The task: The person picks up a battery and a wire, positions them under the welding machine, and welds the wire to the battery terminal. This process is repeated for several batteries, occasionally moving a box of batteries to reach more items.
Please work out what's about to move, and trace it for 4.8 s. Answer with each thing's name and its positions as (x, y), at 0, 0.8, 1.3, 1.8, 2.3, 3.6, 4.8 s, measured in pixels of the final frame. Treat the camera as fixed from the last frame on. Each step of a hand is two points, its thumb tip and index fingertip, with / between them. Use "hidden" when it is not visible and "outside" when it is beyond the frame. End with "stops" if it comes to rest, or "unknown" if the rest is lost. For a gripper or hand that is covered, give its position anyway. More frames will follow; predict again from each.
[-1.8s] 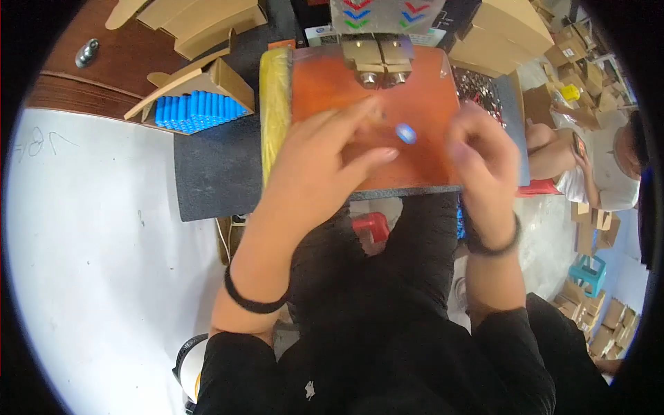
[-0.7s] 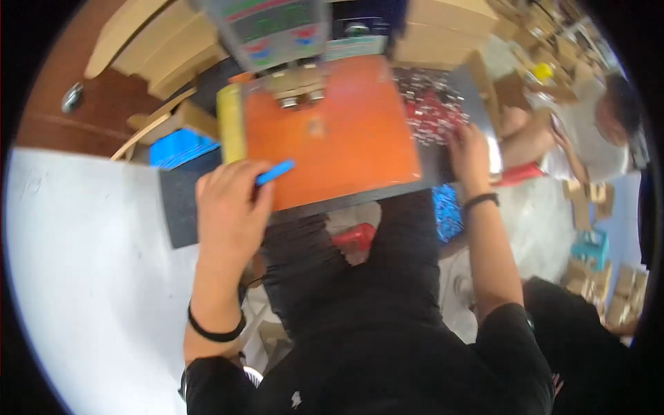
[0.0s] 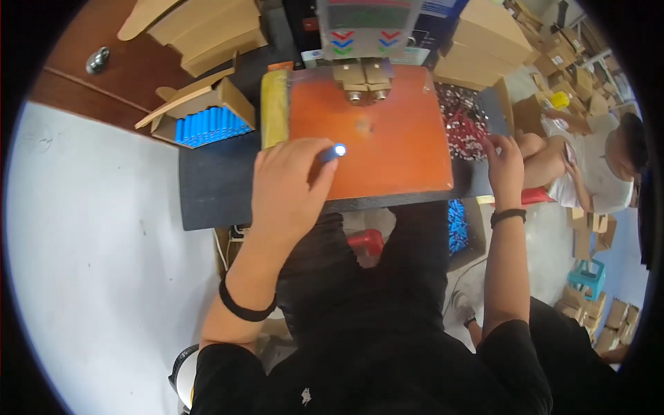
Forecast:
blue cylindrical battery: (332, 154) (357, 122) (350, 118) (353, 113) (359, 114) (359, 115) hidden
red and black wire lead: hidden (419, 140) (430, 135) (426, 139) (428, 139) (395, 123) hidden
left hand: (331, 164)/(327, 148) (359, 138)/(350, 119) (350, 132)/(339, 112) (355, 128)/(343, 110) (358, 130)/(347, 110) (361, 129)/(353, 121) (200, 128)/(194, 113)
right hand: (485, 140)/(489, 140) (436, 155)/(440, 151) (450, 156)/(460, 149) (451, 157)/(457, 151) (457, 164)/(460, 153) (415, 129)/(421, 128) (507, 219)/(505, 219)

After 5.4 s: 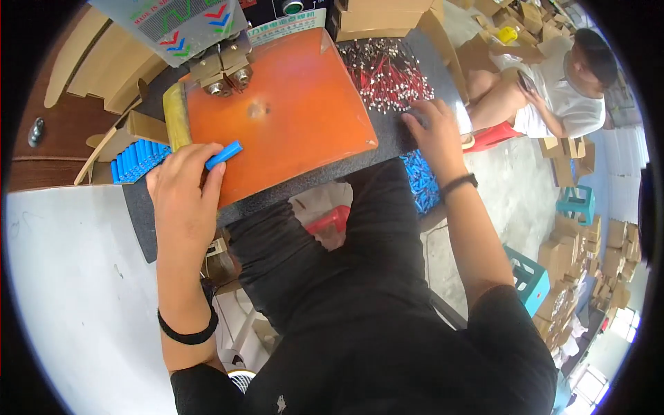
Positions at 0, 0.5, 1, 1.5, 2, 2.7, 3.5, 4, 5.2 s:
blue cylindrical battery: (223, 156) (247, 140) (252, 129) (261, 106) (258, 102) (252, 100) (256, 117) (255, 101) (257, 100)
red and black wire lead: hidden hidden hidden (391, 76) (381, 70) (324, 85) (301, 82) (286, 72) (276, 68)
left hand: (213, 170)/(208, 151) (247, 156)/(240, 132) (255, 142)/(243, 122) (266, 121)/(254, 103) (261, 118)/(248, 103) (255, 115)/(239, 100) (260, 128)/(252, 118) (255, 114)/(245, 97) (258, 117)/(247, 99)
right hand: (412, 118)/(417, 111) (415, 109)/(418, 106) (469, 91)/(470, 89) (425, 75)/(423, 69) (434, 84)/(431, 75) (378, 97)/(386, 87) (342, 80)/(341, 65) (315, 64)/(309, 57) (301, 66)/(300, 59)

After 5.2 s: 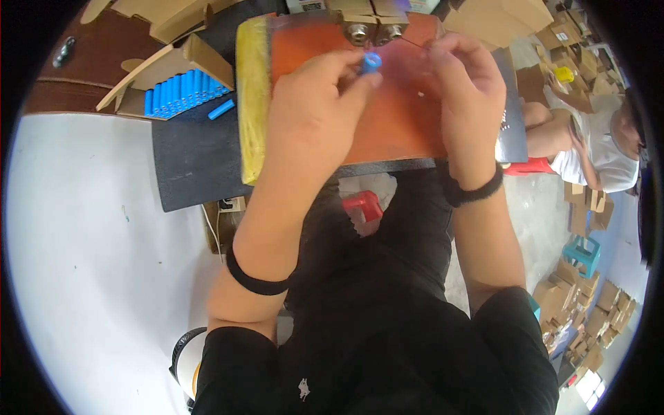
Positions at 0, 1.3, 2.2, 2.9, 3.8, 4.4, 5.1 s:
blue cylindrical battery: (221, 109) (315, 135) (374, 94) (360, 66) (359, 62) (358, 62) (344, 80)
red and black wire lead: hidden hidden (572, 94) (450, 76) (436, 70) (440, 73) (446, 69)
left hand: (367, 82)/(357, 59) (301, 154)/(291, 123) (369, 112)/(362, 85) (361, 83)/(348, 58) (356, 79)/(347, 57) (361, 78)/(349, 58) (345, 95)/(339, 72)
right hand: (438, 52)/(436, 44) (479, 124)/(483, 120) (575, 110)/(573, 103) (492, 88)/(488, 82) (482, 81)/(478, 78) (481, 85)/(480, 80) (496, 80)/(491, 69)

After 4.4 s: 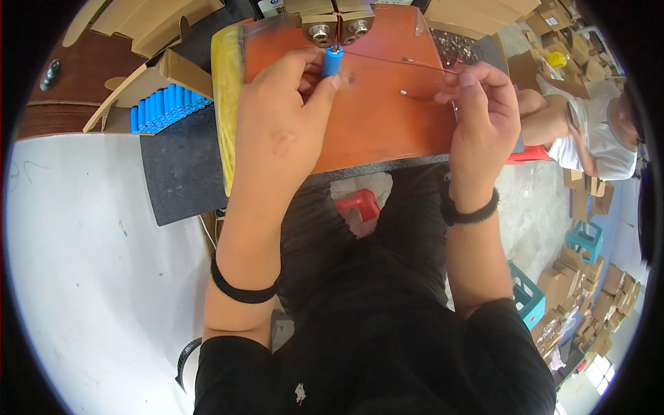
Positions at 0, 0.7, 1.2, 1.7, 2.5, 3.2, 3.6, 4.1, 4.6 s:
blue cylindrical battery: (332, 62) (318, 83) (314, 92) (335, 63) (331, 92) (333, 62) (337, 59) (336, 67) (492, 197)
red and black wire lead: (420, 65) (423, 61) (410, 68) (409, 69) (398, 71) (384, 76) (383, 80) (374, 76) hidden
left hand: (337, 79)/(324, 59) (321, 98)/(314, 75) (319, 110)/(309, 87) (345, 74)/(319, 68) (340, 106)/(334, 85) (340, 78)/(323, 62) (342, 75)/(323, 55) (338, 83)/(322, 70) (185, 105)/(179, 94)
right hand: (465, 74)/(465, 70) (480, 67)/(473, 57) (451, 73)/(448, 65) (455, 75)/(453, 65) (440, 71)/(436, 61) (403, 52)/(403, 54) (405, 53)/(401, 52) (395, 67)/(394, 65) (542, 181)/(542, 175)

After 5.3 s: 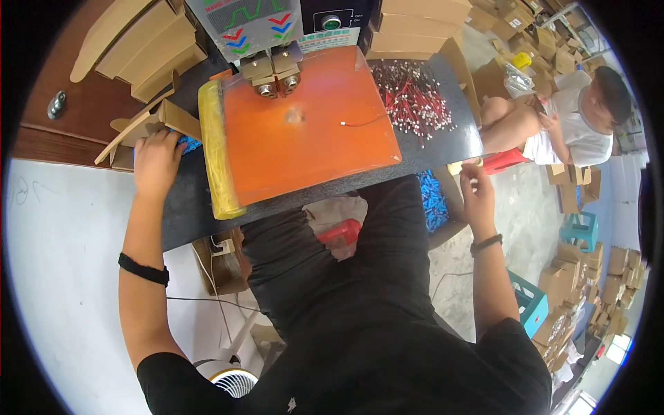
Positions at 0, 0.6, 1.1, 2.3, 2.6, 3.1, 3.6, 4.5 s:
blue cylindrical battery: hidden (256, 159) (274, 143) (289, 106) stops
red and black wire lead: (365, 122) (343, 118) hidden (350, 112) (358, 91) (352, 92) (349, 98) (332, 92)
left hand: (177, 149)/(175, 134) (234, 173)/(237, 151) (273, 157)/(269, 145) (294, 120)/(278, 105) stops
right hand: (462, 178)/(462, 169) (349, 118)/(348, 112) (338, 119)/(334, 108) (417, 115)/(415, 105) (416, 94)/(408, 86) (413, 97)/(405, 87) (408, 99)/(401, 90) (397, 92)/(388, 83)

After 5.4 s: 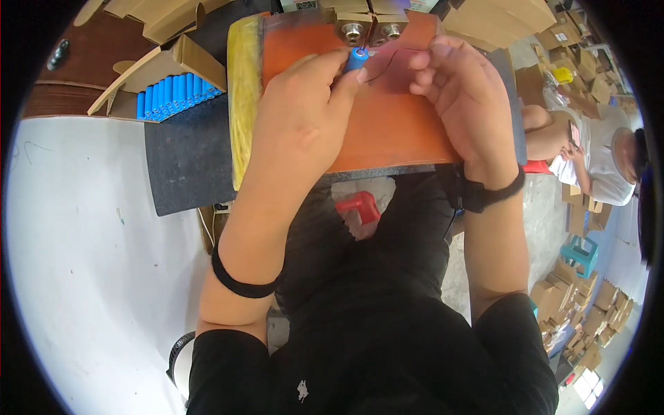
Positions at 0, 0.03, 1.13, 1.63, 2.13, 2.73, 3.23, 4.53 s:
blue cylindrical battery: (356, 60) (356, 60) (445, 115) hidden hidden hidden hidden hidden
blue cylindrical battery: hidden hidden hidden hidden (222, 113) (354, 88) (352, 64) (358, 80)
red and black wire lead: hidden hidden hidden hidden hidden (505, 138) (437, 96) (404, 75)
left hand: (356, 77)/(345, 60) (356, 77)/(346, 63) (297, 118)/(285, 99) (163, 106)/(165, 90) (224, 128)/(221, 95) (346, 102)/(341, 78) (356, 80)/(340, 62) (362, 89)/(352, 73)
right hand: (444, 48)/(427, 44) (446, 48)/(429, 44) (517, 114)/(505, 109) (507, 208)/(505, 209) (492, 169)/(495, 163) (517, 161)/(519, 159) (475, 128)/(481, 125) (427, 80)/(430, 56)

